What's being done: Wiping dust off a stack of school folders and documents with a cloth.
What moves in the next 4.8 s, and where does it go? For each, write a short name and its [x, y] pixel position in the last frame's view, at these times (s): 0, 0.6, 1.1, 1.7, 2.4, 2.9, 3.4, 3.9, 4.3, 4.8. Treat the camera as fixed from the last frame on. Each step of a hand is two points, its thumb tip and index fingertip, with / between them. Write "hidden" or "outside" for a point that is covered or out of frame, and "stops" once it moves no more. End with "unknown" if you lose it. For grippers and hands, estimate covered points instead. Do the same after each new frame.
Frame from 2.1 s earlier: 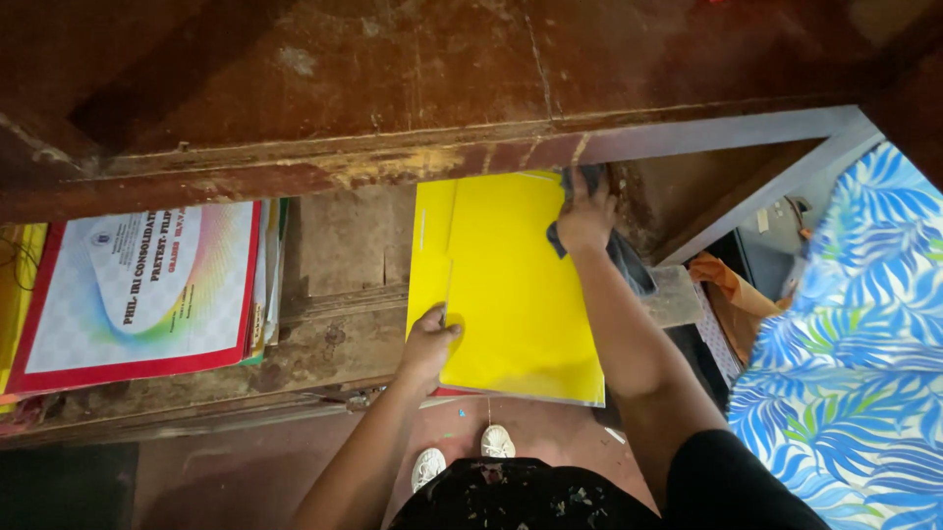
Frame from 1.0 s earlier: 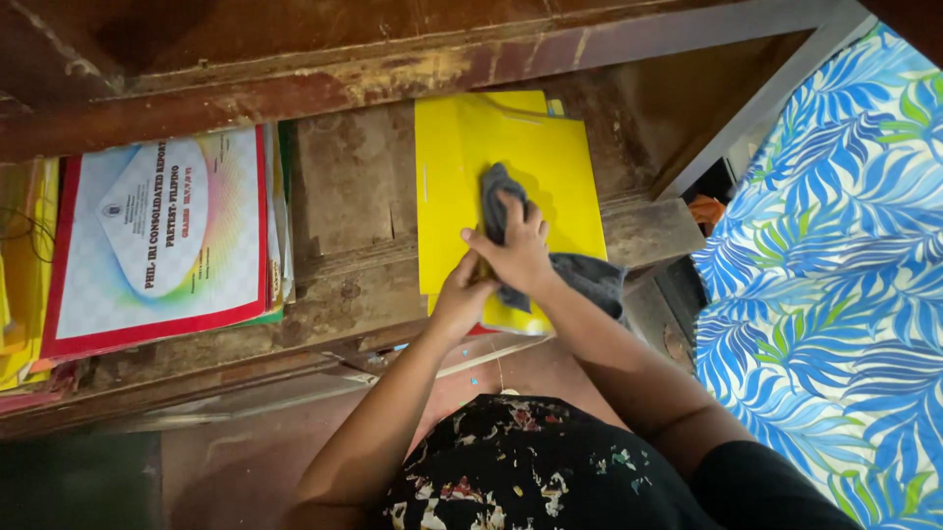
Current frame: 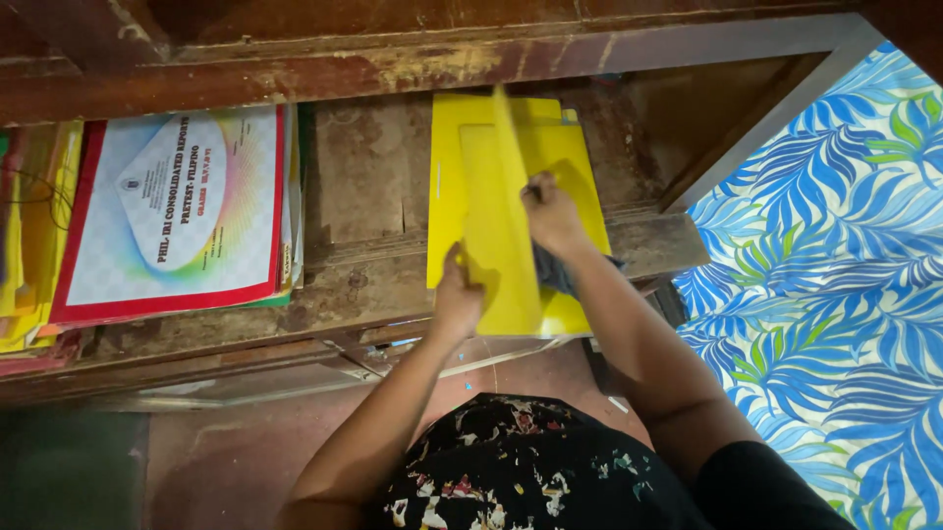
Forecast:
dark gray cloth: [556, 265] [641, 271] [589, 252] [564, 199] [637, 294] [610, 258] [656, 231] [589, 194] [469, 174] [570, 257]
yellow folder with paper clip: [519, 218] [483, 211] [471, 210] [475, 212] [477, 208] [474, 217] [520, 225] stops
left hand: [480, 283]/[458, 241] [542, 303]/[541, 235] [516, 334]/[531, 278] [513, 316]/[524, 271] [513, 326]/[526, 270] [525, 321]/[530, 280] [502, 294]/[503, 252] [494, 302]/[490, 258] [491, 298]/[486, 257] [482, 295]/[484, 265]
right hand: [525, 189]/[527, 187] [622, 203]/[627, 204] [534, 270]/[515, 236] [502, 214]/[487, 198] [629, 250]/[652, 238] [600, 234]/[608, 223] [652, 214]/[665, 188] [531, 198]/[519, 175] [438, 204]/[410, 188] [493, 266]/[472, 238]

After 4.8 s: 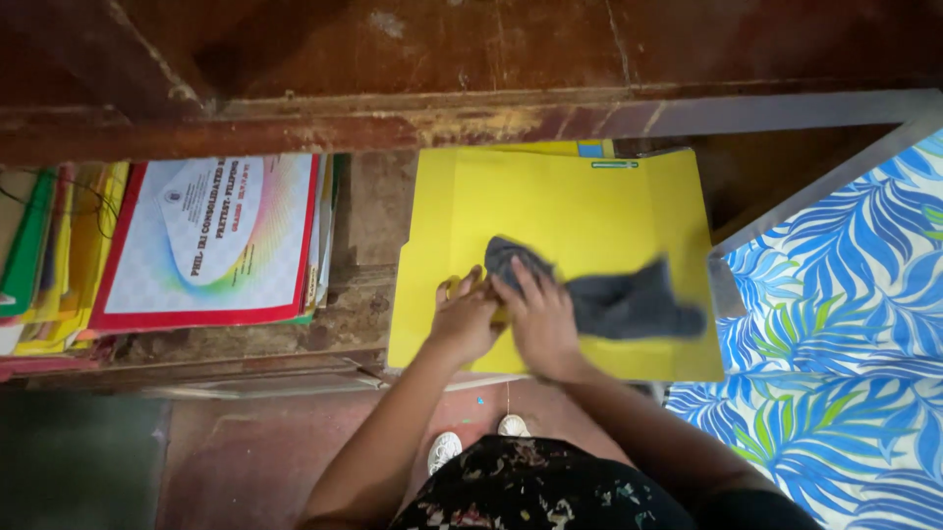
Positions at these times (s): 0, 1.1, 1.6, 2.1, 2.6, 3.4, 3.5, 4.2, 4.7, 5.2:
dark gray cloth: [597, 299] [509, 265] [512, 219] [494, 310] [590, 312] [795, 308] [733, 304] [655, 313] [598, 348] [505, 368]
yellow folder with paper clip: [553, 262] [555, 273] [554, 271] [553, 270] [558, 266] [605, 266] [602, 267] [567, 262] [506, 272] [412, 305]
left hand: [503, 328]/[507, 297] [416, 291]/[409, 282] [407, 282]/[406, 274] [404, 274]/[406, 268] [454, 256]/[469, 252] [571, 338]/[563, 285] [565, 335]/[548, 280] [520, 333]/[515, 296] [452, 331]/[446, 297] [336, 360]/[319, 326]
right hand: [517, 300]/[498, 270] [444, 297]/[412, 278] [439, 240]/[418, 214] [453, 376]/[428, 384] [557, 315]/[546, 283] [805, 318]/[806, 276] [750, 318]/[766, 269] [647, 303]/[675, 282] [581, 326]/[602, 294] [492, 350]/[512, 307]

